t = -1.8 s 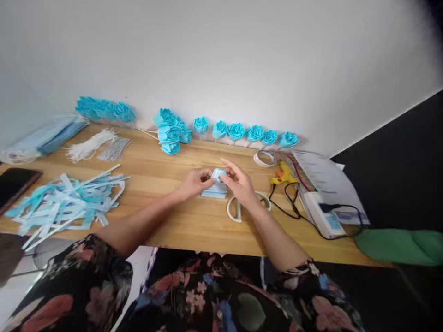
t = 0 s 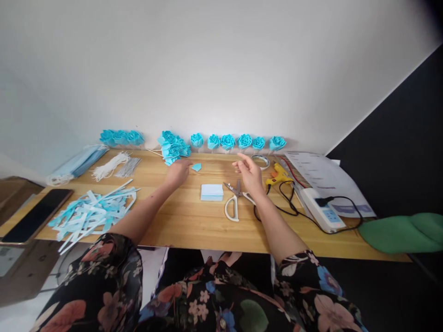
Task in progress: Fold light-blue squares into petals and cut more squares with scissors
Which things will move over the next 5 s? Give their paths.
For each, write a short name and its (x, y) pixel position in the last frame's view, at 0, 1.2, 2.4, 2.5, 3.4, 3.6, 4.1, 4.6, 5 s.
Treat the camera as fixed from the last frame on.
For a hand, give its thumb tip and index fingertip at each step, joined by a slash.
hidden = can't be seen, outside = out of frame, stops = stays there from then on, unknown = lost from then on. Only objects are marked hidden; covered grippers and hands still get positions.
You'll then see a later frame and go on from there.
light-blue fabric square: (212, 190) (212, 190) (212, 190) (212, 190) (209, 190) (210, 182) (216, 176) (210, 170) (208, 166)
left hand: (187, 168)/(192, 164) (210, 178)/(213, 175) (207, 179)/(213, 176) (207, 178)/(213, 176) (212, 176)/(214, 179) (211, 172)/(216, 177) (214, 177)/(217, 181) (213, 172)/(209, 177) (210, 168)/(210, 178)
right hand: (238, 162)/(236, 154) (215, 192)/(212, 185) (215, 191)/(215, 187) (215, 191)/(214, 187) (215, 188)/(215, 188) (218, 181)/(218, 181) (221, 177)/(220, 172) (227, 173)/(224, 161) (225, 175)/(221, 170)

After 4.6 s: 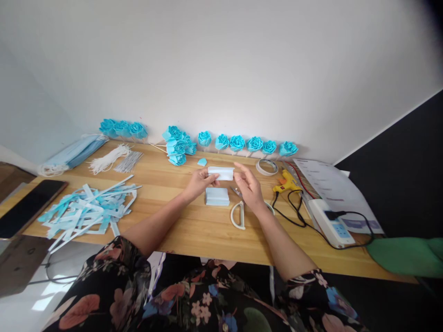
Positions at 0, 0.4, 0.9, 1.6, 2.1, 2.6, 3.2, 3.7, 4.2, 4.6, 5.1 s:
light-blue fabric square: (221, 173) (219, 169) (220, 174) (222, 174) (225, 179) (241, 167) (227, 179) (221, 173) (220, 173) (219, 176) (221, 178)
light-blue fabric square: hidden hidden hidden hidden (225, 184) (218, 182) (216, 196) stops
left hand: (222, 175)/(217, 179) (219, 171)/(218, 181) (221, 174)/(220, 183) (222, 174)/(220, 184) (224, 180)/(221, 183) (218, 170)/(217, 178) (220, 172)/(221, 181) (218, 170)/(217, 180) (215, 167)/(215, 177) (222, 177)/(220, 173) (223, 179)/(222, 173)
right hand: (236, 177)/(234, 164) (234, 179)/(229, 174) (229, 182)/(226, 180) (231, 178)/(231, 180) (230, 178)/(237, 186) (247, 168)/(242, 167) (231, 177)/(227, 177) (237, 177)/(232, 166) (229, 181)/(225, 181) (229, 181)/(225, 179) (230, 181)/(229, 182)

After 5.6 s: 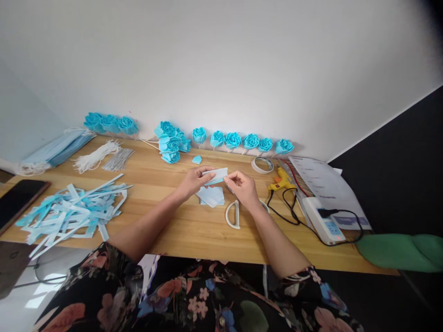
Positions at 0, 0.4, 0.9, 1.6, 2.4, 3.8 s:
left hand: (218, 174)/(218, 172) (215, 180)/(217, 167) (217, 175)/(216, 159) (219, 178)/(213, 188) (221, 180)/(216, 184) (216, 174)/(216, 180)
right hand: (224, 179)/(227, 182) (223, 180)/(224, 167) (221, 183)/(221, 165) (218, 186)/(218, 168) (217, 185)/(217, 171) (222, 181)/(220, 181)

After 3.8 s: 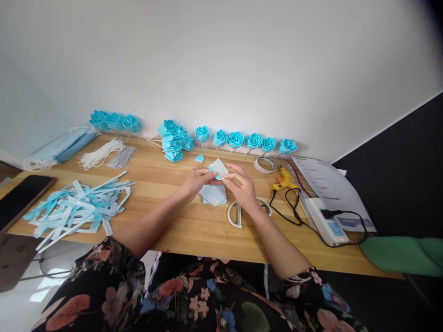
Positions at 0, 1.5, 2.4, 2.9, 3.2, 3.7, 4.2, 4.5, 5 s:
light-blue fabric square: (219, 170) (220, 171) (219, 171) (220, 171) (219, 172) (225, 171) (226, 176) (226, 181) (221, 183)
left hand: (219, 173)/(219, 178) (223, 175)/(222, 182) (223, 176)/(220, 181) (222, 174)/(220, 178) (224, 179)/(221, 177) (224, 176)/(224, 172) (225, 180)/(220, 185) (225, 181)/(221, 186) (223, 176)/(218, 184)
right hand: (224, 179)/(222, 180) (226, 178)/(226, 180) (224, 178)/(225, 175) (225, 178)/(225, 180) (225, 178)/(225, 175) (224, 179)/(225, 170) (226, 178)/(226, 167) (226, 178)/(227, 176) (230, 182)/(225, 179)

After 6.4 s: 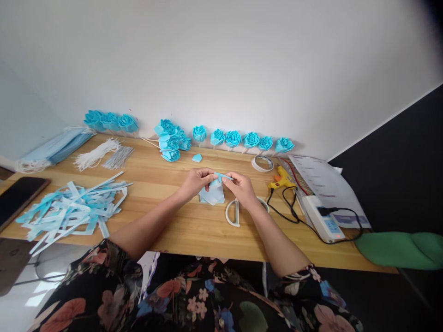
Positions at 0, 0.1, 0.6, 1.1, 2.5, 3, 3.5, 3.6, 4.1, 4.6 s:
left hand: (222, 176)/(217, 180) (222, 177)/(217, 180) (221, 175)/(216, 180) (223, 179)/(217, 184) (221, 177)/(215, 184) (225, 183)/(217, 188) (225, 185)/(216, 191) (226, 188)/(216, 193) (223, 181)/(215, 188) (221, 177)/(214, 183)
right hand: (222, 179)/(221, 182) (222, 179)/(221, 182) (218, 182)/(223, 188) (226, 175)/(227, 181) (227, 174)/(224, 180) (225, 175)/(227, 182) (221, 179)/(223, 184) (222, 178)/(225, 183) (223, 178)/(226, 183) (230, 173)/(225, 169)

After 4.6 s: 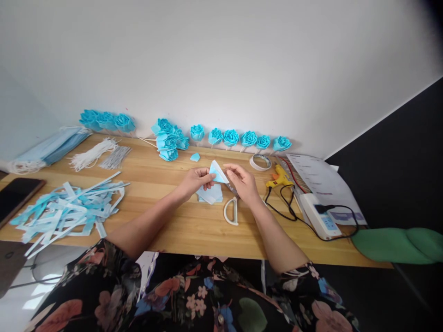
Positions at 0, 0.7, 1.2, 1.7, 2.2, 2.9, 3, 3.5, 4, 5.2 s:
light-blue fabric square: (217, 172) (216, 173) (216, 173) (217, 172) (217, 174) (217, 179) (218, 180) (217, 183) (217, 181) (216, 177)
left hand: (219, 176)/(212, 182) (218, 178)/(212, 183) (218, 179)/(211, 184) (218, 179)/(212, 184) (220, 178)/(214, 183) (221, 184)/(212, 189) (221, 186)/(212, 190) (223, 183)/(214, 186) (222, 180)/(215, 185) (222, 178)/(215, 183)
right hand: (228, 172)/(223, 168) (221, 178)/(219, 180) (220, 179)/(221, 179) (220, 178)/(220, 166) (219, 179)/(217, 168) (218, 181)/(216, 176) (218, 181)/(218, 179) (222, 178)/(216, 179) (224, 178)/(213, 178) (220, 177)/(221, 180)

